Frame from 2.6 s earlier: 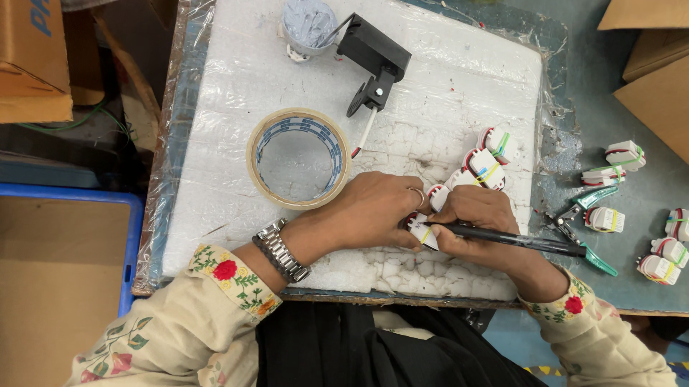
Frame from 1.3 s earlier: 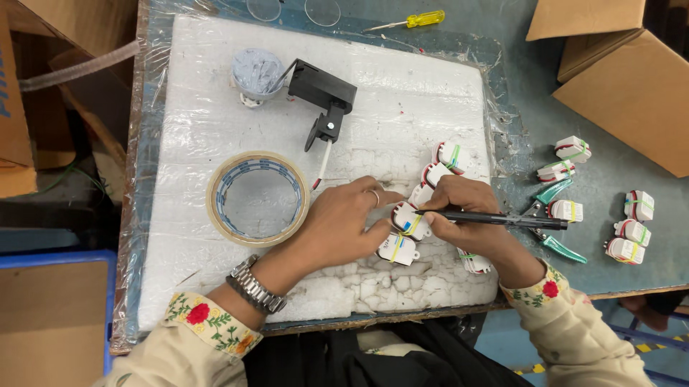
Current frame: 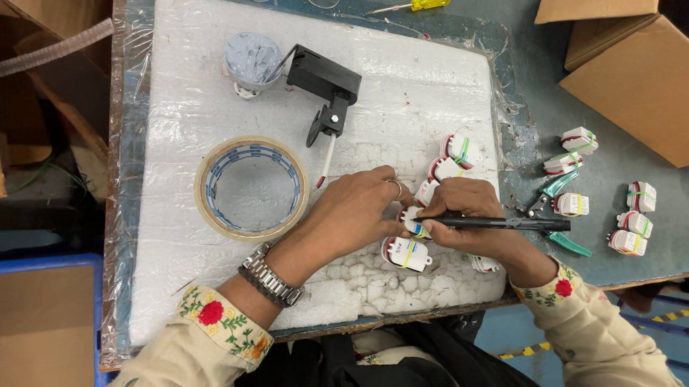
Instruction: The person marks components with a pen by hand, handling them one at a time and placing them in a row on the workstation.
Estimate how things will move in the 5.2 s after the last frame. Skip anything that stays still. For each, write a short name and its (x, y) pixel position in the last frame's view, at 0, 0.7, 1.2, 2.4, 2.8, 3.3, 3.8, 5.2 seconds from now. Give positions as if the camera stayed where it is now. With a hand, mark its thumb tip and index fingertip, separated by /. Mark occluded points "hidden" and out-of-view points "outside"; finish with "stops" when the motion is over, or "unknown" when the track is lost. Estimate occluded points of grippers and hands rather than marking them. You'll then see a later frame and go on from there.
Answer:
black marker pen: (493, 223) (488, 222) (490, 221) (491, 218) (529, 190) (519, 190) (525, 193) (515, 194)
white component with yellow band: (416, 223) (415, 222) (416, 223) (416, 222) (419, 221) (431, 215) stops
left hand: (403, 234)/(406, 208) (403, 235)/(407, 208) (403, 235)/(407, 208) (402, 235)/(408, 208) (400, 224)/(410, 194) (428, 202)/(437, 177) (438, 198)/(441, 174) (439, 197)/(446, 172)
right hand: (424, 226)/(428, 218) (422, 225)/(427, 218) (423, 221)/(427, 215) (427, 215)/(430, 210) (461, 186)/(461, 183) (460, 185)/(458, 181) (459, 193)/(461, 186) (452, 196)/(457, 189)

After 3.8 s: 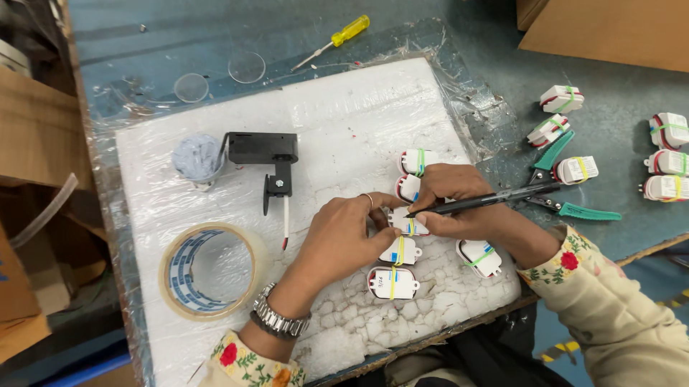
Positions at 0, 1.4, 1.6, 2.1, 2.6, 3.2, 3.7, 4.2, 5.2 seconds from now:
black marker pen: (484, 200) (477, 203) (476, 203) (477, 202) (476, 203) (470, 197) stops

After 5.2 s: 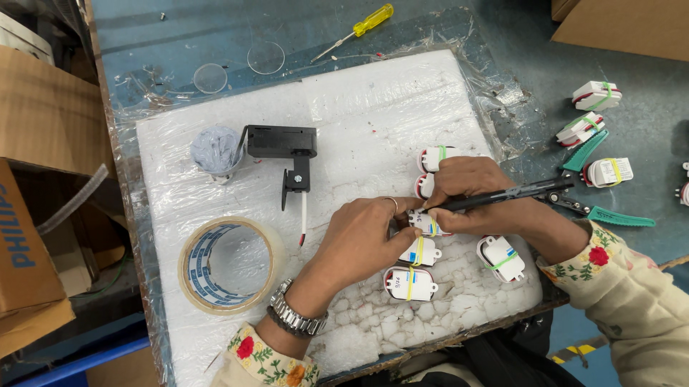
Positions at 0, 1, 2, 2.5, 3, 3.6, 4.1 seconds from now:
black marker pen: (497, 197) (526, 171) (505, 167) (517, 250) (510, 185) (513, 175) (512, 181)
white component with yellow band: (427, 186) (439, 199) (451, 200) (442, 202) (437, 208) (421, 216) (422, 217)
left hand: (417, 234)/(419, 205) (399, 226)/(414, 206) (434, 217)/(423, 184) (427, 218)/(424, 190) (430, 229)/(422, 198) (434, 239)/(421, 203) (436, 240)/(422, 204)
right hand: (435, 216)/(436, 209) (450, 178)/(451, 175) (448, 175)/(444, 166) (461, 227)/(450, 219) (449, 198)/(446, 186) (449, 204)/(447, 198) (445, 198)/(448, 197)

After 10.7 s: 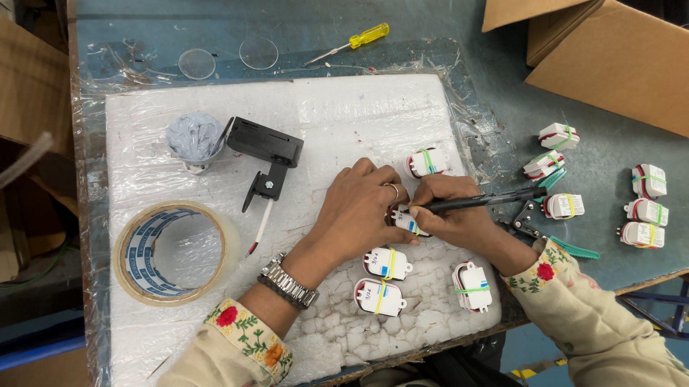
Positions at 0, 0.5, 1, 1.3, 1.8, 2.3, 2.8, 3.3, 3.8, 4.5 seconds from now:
black marker pen: (476, 200) (489, 197) (478, 204) (477, 204) (477, 202) (498, 199) (487, 170) (451, 195) (462, 182) (479, 182)
white component with yellow band: (409, 220) (412, 219) (409, 221) (408, 221) (409, 221) (411, 221) (412, 217) (347, 131) stops
white component with green band: (425, 162) (425, 162) (425, 162) (425, 162) (425, 162) (425, 162) (426, 162) (400, 185) (401, 205) (403, 202)
left hand: (412, 245)/(402, 205) (412, 246)/(402, 207) (410, 245)/(399, 205) (410, 245)/(399, 205) (410, 245)/(399, 206) (410, 246)/(401, 206) (403, 236)/(401, 203) (388, 207)/(387, 161) (390, 233)/(392, 188) (394, 218)/(391, 178)
right hand: (415, 210)/(420, 210) (422, 205)/(428, 206) (414, 211)/(423, 212) (413, 211)/(421, 211) (414, 212)/(422, 211) (428, 197)/(434, 197) (447, 168)/(447, 142) (409, 204)/(417, 173) (455, 176)/(415, 168) (436, 179)/(421, 163)

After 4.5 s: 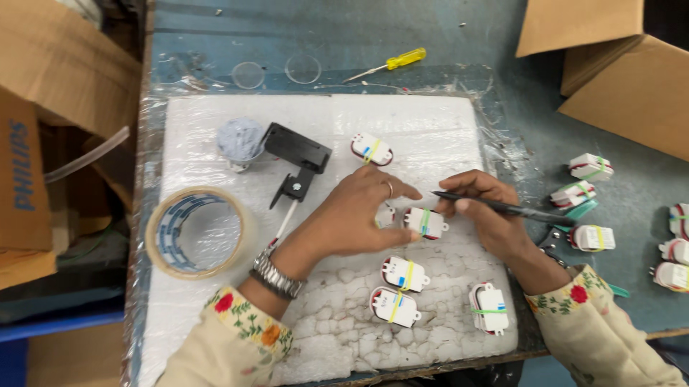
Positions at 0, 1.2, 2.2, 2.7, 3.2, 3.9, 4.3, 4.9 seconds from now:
black marker pen: (504, 207) (498, 217) (494, 218) stops
left hand: (414, 237)/(413, 198) (414, 253)/(417, 220) stops
right hand: (459, 202)/(444, 185) (430, 228)/(440, 224) (424, 230)/(435, 229) (424, 231)/(433, 229) (425, 229)/(436, 229) (426, 230)/(435, 229) (426, 228)/(432, 228) (429, 225)/(436, 226)

